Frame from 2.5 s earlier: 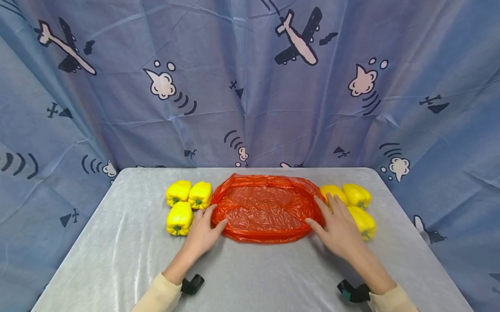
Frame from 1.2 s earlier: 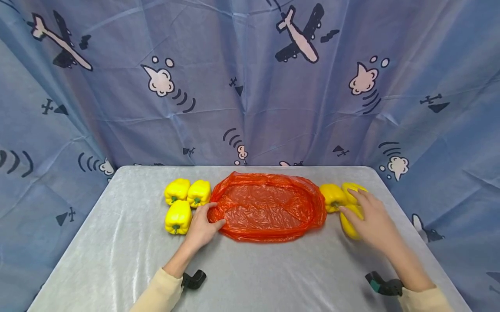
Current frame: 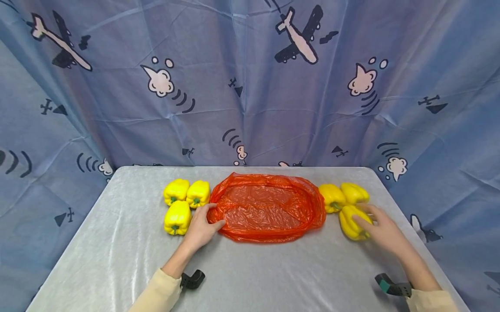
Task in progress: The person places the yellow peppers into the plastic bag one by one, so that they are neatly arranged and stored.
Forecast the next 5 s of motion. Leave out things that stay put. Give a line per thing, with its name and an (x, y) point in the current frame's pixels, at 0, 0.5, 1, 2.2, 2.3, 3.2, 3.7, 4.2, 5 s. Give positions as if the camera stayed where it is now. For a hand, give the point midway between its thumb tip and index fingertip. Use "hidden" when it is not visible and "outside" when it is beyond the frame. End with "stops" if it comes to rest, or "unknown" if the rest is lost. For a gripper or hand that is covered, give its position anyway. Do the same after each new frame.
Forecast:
yellow bell pepper: (355, 222) (356, 224) (355, 224) (324, 206) (320, 204) (287, 189) (270, 182) (256, 183) (241, 188)
right hand: (361, 210) (359, 214) (357, 213) (327, 194) (323, 193) (288, 178) (270, 174) (256, 174) (241, 179)

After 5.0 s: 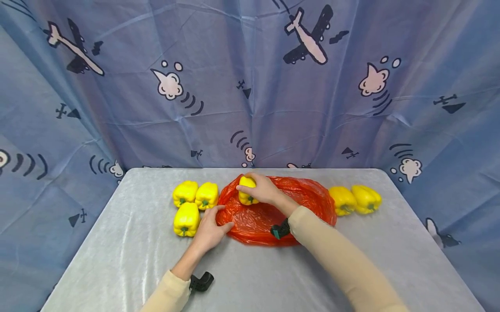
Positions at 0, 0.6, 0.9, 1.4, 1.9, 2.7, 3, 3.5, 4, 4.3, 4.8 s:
right hand: (249, 181) (251, 181) (255, 179) (265, 177) (284, 177) (322, 174) (336, 173) (356, 172) (369, 176) (372, 181) (372, 188)

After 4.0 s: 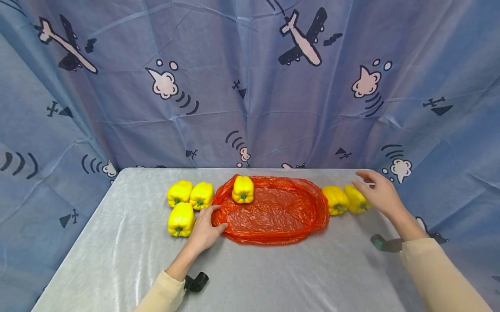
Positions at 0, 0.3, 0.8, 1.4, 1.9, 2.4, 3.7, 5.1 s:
yellow bell pepper: (357, 198) (357, 198) (357, 198) (359, 200) (362, 198) (365, 192) (342, 178) (295, 177)
right hand: (361, 176) (364, 181) (364, 187) (364, 192) (368, 189) (371, 182) (348, 169) (301, 169)

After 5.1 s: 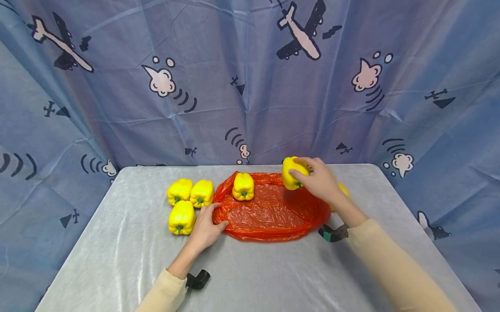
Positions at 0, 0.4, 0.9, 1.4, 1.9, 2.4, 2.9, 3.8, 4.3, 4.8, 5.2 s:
yellow bell pepper: (295, 173) (284, 176) (272, 181) (267, 186) stops
right hand: (301, 165) (289, 168) (276, 172) (272, 176) (271, 177) (283, 176) (296, 172) (334, 169) (343, 176) (341, 184) (340, 187)

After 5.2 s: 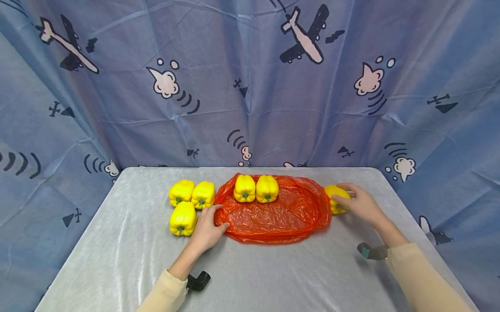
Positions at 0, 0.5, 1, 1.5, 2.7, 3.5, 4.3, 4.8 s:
yellow bell pepper: (337, 199) (338, 199) (343, 193) (342, 184) (304, 182) (290, 188) stops
right hand: (342, 190) (344, 190) (349, 183) (348, 175) (310, 173) (296, 178) (298, 179) (315, 181)

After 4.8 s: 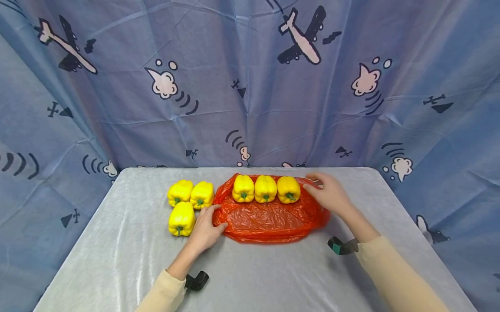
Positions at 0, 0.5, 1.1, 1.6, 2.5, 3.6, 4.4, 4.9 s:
yellow bell pepper: (182, 219) (182, 219) (182, 219) (182, 219) (182, 219) (182, 219) (184, 214) (200, 206)
left hand: (232, 214) (232, 213) (232, 212) (229, 209) (198, 196) (195, 208) (197, 204) (213, 197)
right hand: (313, 181) (326, 193) (322, 205) stops

